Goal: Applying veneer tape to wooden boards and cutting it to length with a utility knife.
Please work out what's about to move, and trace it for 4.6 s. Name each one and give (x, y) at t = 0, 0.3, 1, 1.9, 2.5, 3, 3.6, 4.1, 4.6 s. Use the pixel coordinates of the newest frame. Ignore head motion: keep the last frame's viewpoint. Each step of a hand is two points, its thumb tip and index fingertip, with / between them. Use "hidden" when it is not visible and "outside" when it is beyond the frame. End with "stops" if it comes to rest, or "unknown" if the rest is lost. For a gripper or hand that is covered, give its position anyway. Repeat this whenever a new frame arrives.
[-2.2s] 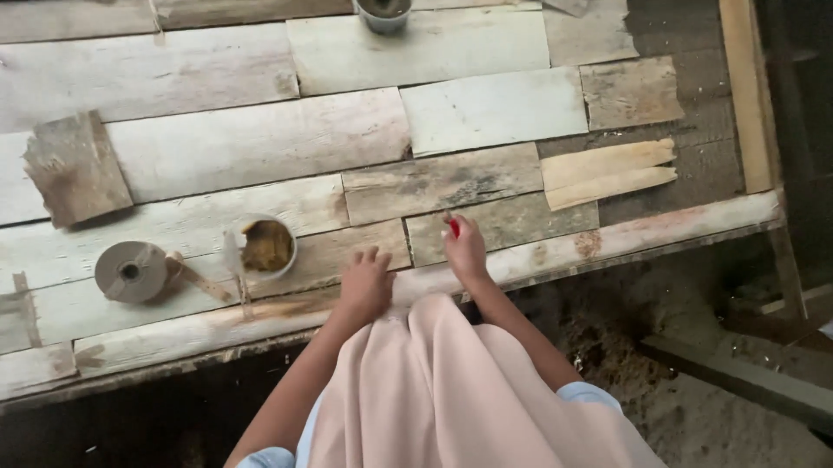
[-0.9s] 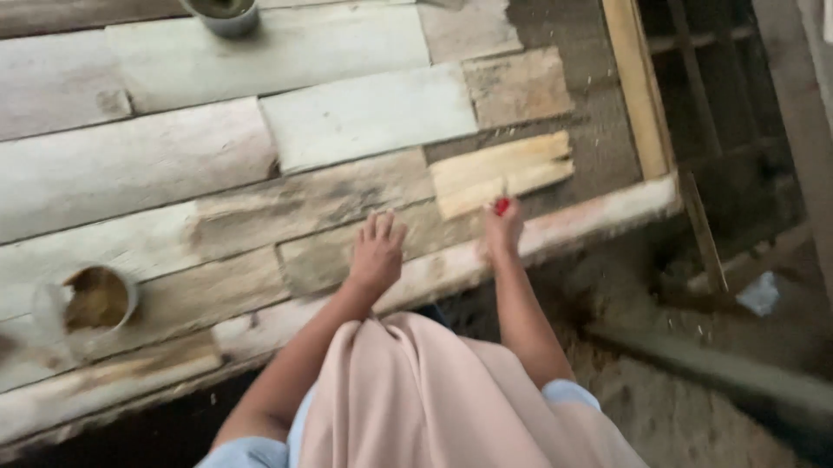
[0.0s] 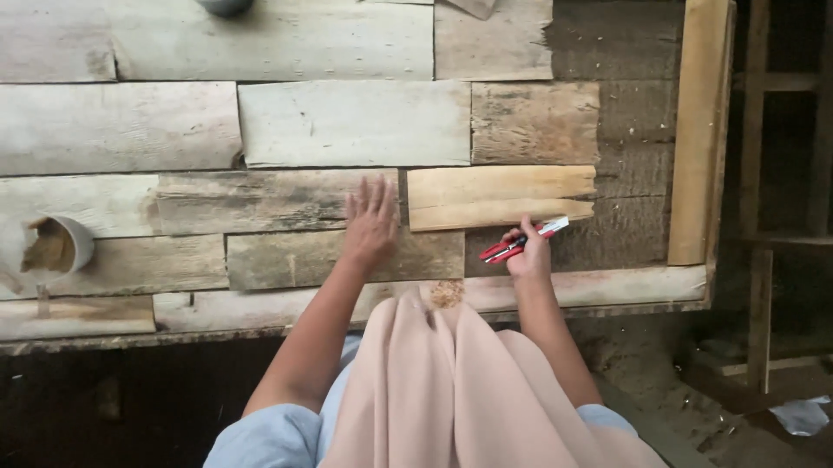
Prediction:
red utility knife: (521, 242) (514, 243) (507, 249) (457, 239) (457, 231) (470, 244) (490, 226) (516, 236) (515, 238)
pale yellow veneer strip: (501, 196) (482, 199) (470, 209) (443, 213) stops
left hand: (397, 220)/(393, 185) (409, 231)/(405, 195) (397, 227)/(399, 199) (396, 226)/(401, 202) (399, 228)/(400, 203) (428, 225)/(398, 200) (422, 218)/(425, 202) (428, 227)/(418, 202) (417, 225)/(415, 202)
right hand: (526, 217)/(533, 227) (521, 218)/(527, 225) (504, 222)/(505, 230) (453, 244)/(452, 232) (459, 235)/(458, 228) (462, 248)/(452, 236) (489, 234)/(491, 228) (470, 233)/(464, 230) (470, 235)/(463, 232)

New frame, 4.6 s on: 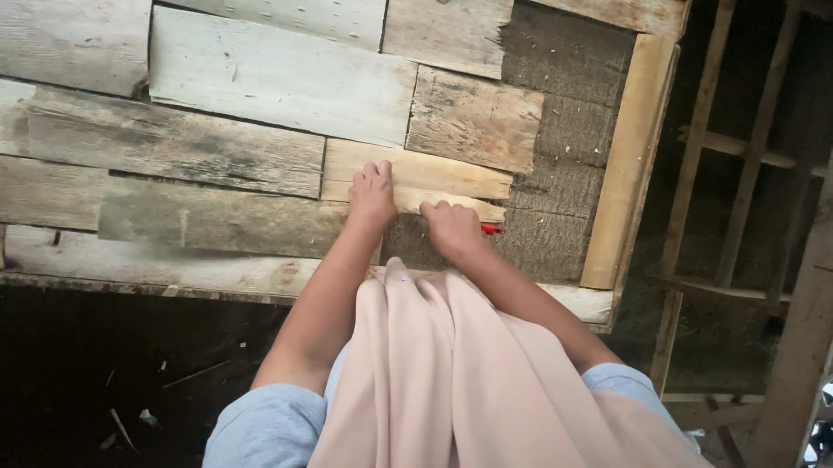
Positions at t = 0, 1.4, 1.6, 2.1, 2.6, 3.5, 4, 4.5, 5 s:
red utility knife: (482, 226) (493, 240) (482, 231) (474, 241) (466, 252) (466, 242) (467, 239) (467, 235) (461, 270)
left hand: (386, 202)/(386, 178) (444, 212)/(441, 169) (443, 211)/(439, 168) (445, 211)/(445, 175) stops
right hand: (438, 218)/(431, 215) (493, 211)/(494, 211) (478, 201)/(483, 202) (457, 187)/(465, 187) (459, 199)/(463, 199) (464, 212)/(468, 216) (457, 182)/(464, 187) (460, 183)/(462, 188) (459, 219)/(458, 223)

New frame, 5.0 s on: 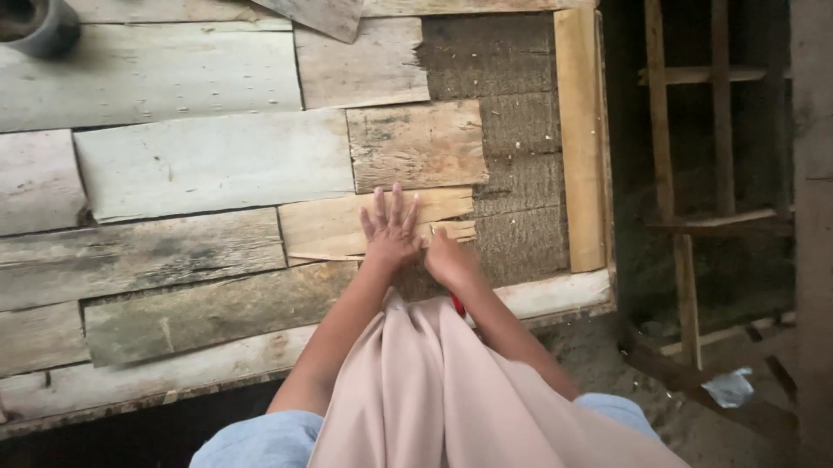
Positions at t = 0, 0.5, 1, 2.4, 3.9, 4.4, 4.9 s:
red utility knife: (453, 294) (460, 319) (450, 242) (460, 278) hidden (453, 257) hidden
right hand: (438, 244)/(440, 246) (442, 266)/(443, 265) (439, 211)/(447, 212) (431, 231)/(440, 232) (430, 203)/(440, 206) (431, 202)/(437, 206) (432, 236)/(439, 238)

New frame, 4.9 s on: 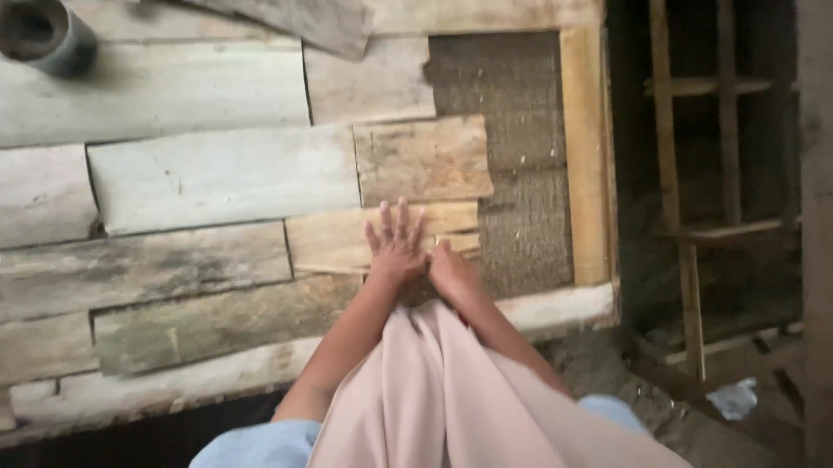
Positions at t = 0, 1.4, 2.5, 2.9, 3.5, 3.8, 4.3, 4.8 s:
red utility knife: hidden hidden (494, 259) (497, 276) stops
yellow veneer scraps: hidden hidden (442, 217) (490, 216) stops
right hand: (435, 260)/(442, 261) (445, 289)/(447, 295) (430, 220)/(444, 218) (497, 221)/(521, 208) (458, 243)/(468, 237) (455, 239)/(470, 231) (410, 261)/(416, 260) (448, 262)/(448, 252)

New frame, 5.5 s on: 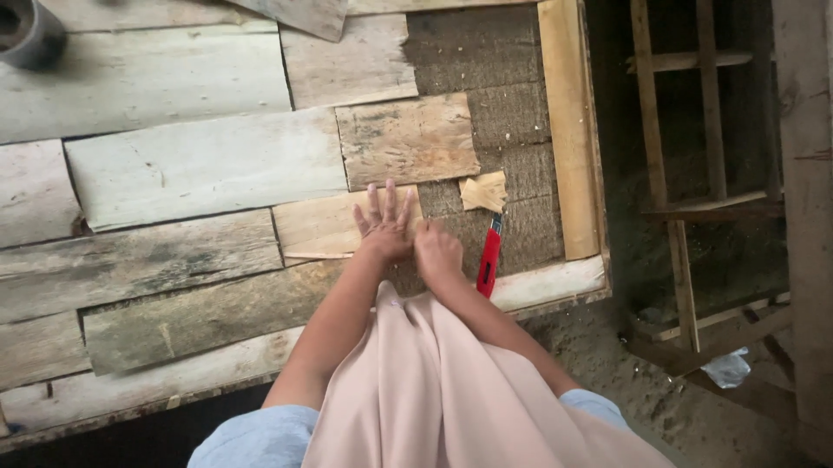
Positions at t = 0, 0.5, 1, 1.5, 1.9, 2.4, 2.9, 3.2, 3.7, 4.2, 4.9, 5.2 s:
red utility knife: (489, 256) (489, 256) (442, 251) (393, 246) (402, 241) (411, 232) (418, 224) (416, 223) (481, 200) (504, 216) (536, 239) (469, 201)
pale yellow veneer strip: (346, 224) (346, 224) (346, 224) (346, 224) (346, 224) (346, 224) (351, 221) (352, 218) (367, 220) stops
yellow veneer scraps: (483, 192) (483, 192) (483, 192) (483, 192) (483, 192) (483, 192) (483, 192) (483, 192) (498, 184) (501, 189) (493, 210) (511, 195)
left hand: (420, 233)/(408, 193) (416, 238)/(408, 192) (415, 241)/(409, 191) (319, 233)/(332, 215) (300, 240)/(310, 221) (353, 225)/(334, 198) (356, 232)/(337, 200) (356, 234)/(337, 201) (359, 235)/(343, 200) (356, 238)/(341, 203) (356, 236)/(340, 200) (329, 258)/(304, 231)
right hand: (427, 238)/(428, 227) (479, 222)/(503, 209) (463, 228)/(469, 213) (394, 258)/(394, 241) (409, 241)/(407, 235) (435, 227)/(439, 200) (410, 228)/(436, 193) (409, 229)/(435, 194) (464, 204)/(485, 182) (484, 215)/(493, 187) (499, 201)/(520, 185) (460, 210)/(470, 197)

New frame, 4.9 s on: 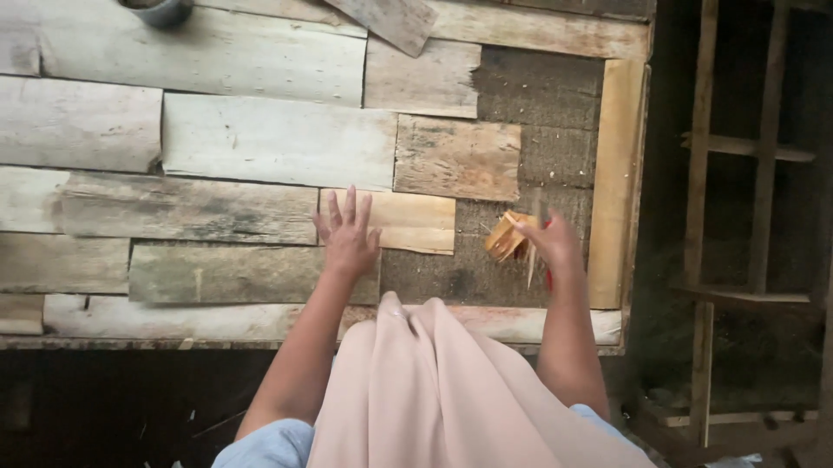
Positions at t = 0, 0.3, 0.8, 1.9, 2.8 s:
red utility knife: (548, 266) (493, 217) (410, 255) (430, 280) (436, 275)
greenish-grey veneer strip: (255, 274) (255, 274) (273, 268) stops
yellow veneer scraps: (512, 235) (532, 224) stops
left hand: (377, 234)/(368, 197) (347, 249)/(329, 219) (363, 272)/(331, 239) (328, 279)/(283, 255) (326, 279)/(286, 249)
right hand: (519, 226)/(542, 216) (480, 228)/(491, 218) (395, 271)/(409, 267) (401, 271)/(411, 266) (405, 262)/(414, 258)

